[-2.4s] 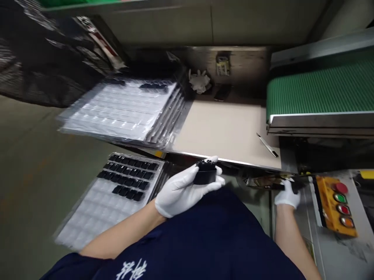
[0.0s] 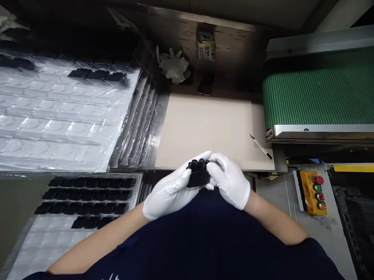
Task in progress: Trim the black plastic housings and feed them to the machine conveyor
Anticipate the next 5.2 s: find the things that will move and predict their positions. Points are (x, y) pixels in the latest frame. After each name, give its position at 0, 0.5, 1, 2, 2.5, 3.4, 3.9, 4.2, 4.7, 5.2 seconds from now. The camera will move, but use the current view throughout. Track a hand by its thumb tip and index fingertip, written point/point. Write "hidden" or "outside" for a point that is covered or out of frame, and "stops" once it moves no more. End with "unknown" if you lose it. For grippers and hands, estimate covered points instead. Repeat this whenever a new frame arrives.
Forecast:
black plastic housing: (199, 173) (177, 151) (169, 131) (150, 122) (157, 128) (139, 113) (156, 130) (166, 134) (164, 128) (173, 132)
white wiping cloth: (175, 67) (175, 67) (175, 67) (175, 67) (177, 67) (166, 103) (194, 132) (192, 139) (182, 131) (184, 132)
left hand: (191, 167)/(208, 152) (169, 142)/(188, 132) (163, 125)/(177, 116) (149, 114)/(163, 116) (160, 125)/(167, 118) (145, 112)/(153, 100) (159, 123)/(177, 121) (168, 130)/(183, 124) (163, 129)/(174, 114) (169, 125)/(182, 116)
right hand: (202, 164)/(206, 172) (182, 148)/(180, 145) (171, 123)/(170, 126) (174, 53)/(176, 59) (178, 56)/(180, 52) (154, 77)/(164, 86) (183, 112)/(192, 108) (184, 123)/(173, 114) (175, 119)/(159, 112) (172, 120)/(166, 124)

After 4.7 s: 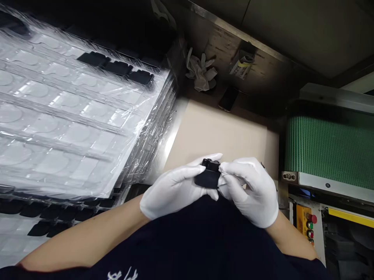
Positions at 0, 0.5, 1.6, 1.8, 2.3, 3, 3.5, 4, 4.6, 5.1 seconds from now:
white wiping cloth: (224, 177) (223, 172) (241, 178) (239, 178) (221, 168) (219, 169) (219, 168) (249, 172) (244, 170) (230, 162)
left hand: (208, 177)/(219, 157) (210, 167)/(219, 152) (205, 163)/(224, 152) (206, 163)/(224, 153) (208, 168)/(221, 154) (210, 170)/(220, 154) (209, 171)/(219, 155) (207, 166)/(229, 157) (207, 163)/(230, 182) (208, 164)/(229, 166)
right hand: (228, 174)/(222, 172) (221, 170)/(216, 177) (239, 174)/(234, 174) (236, 173)/(230, 175) (220, 169)/(221, 185) (219, 168)/(215, 179) (218, 167)/(213, 179) (249, 162)/(246, 162) (240, 164)/(231, 166) (232, 162)/(225, 171)

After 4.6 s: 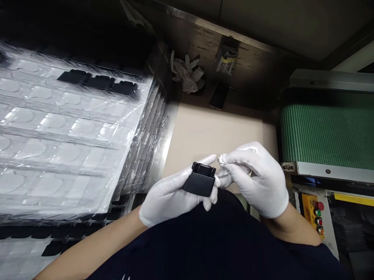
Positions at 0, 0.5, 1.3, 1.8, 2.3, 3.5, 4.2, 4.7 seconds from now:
black plastic housing: (200, 180) (201, 175) (179, 152) (177, 153) (176, 165) hidden hidden hidden
white wiping cloth: (224, 171) (218, 162) (200, 51) (196, 65) (196, 65) (196, 65) hidden hidden
left hand: (195, 167)/(220, 183) (197, 167)/(220, 166) (188, 159)/(170, 128) (186, 165)/(162, 123) (182, 172)/(166, 137) unknown
right hand: (228, 163)/(214, 168) (223, 161)/(217, 172) (214, 77)/(215, 75) (221, 127)/(223, 120) (227, 156)/(226, 153) (228, 179)/(224, 174) (353, 234)/(339, 223) outside

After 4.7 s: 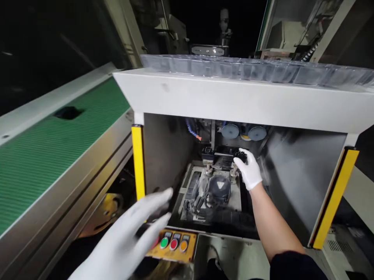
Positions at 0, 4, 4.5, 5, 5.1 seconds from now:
black plastic housing: (240, 156) outside stops

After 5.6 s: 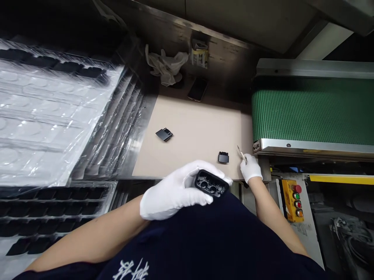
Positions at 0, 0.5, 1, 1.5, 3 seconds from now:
slim trimming knife: (243, 156) (241, 157) (241, 158) (246, 167) (249, 158)
left hand: (217, 202)/(221, 178) (209, 206)/(215, 181) (215, 195)/(217, 178) (220, 192)/(217, 182) (222, 195)/(220, 180)

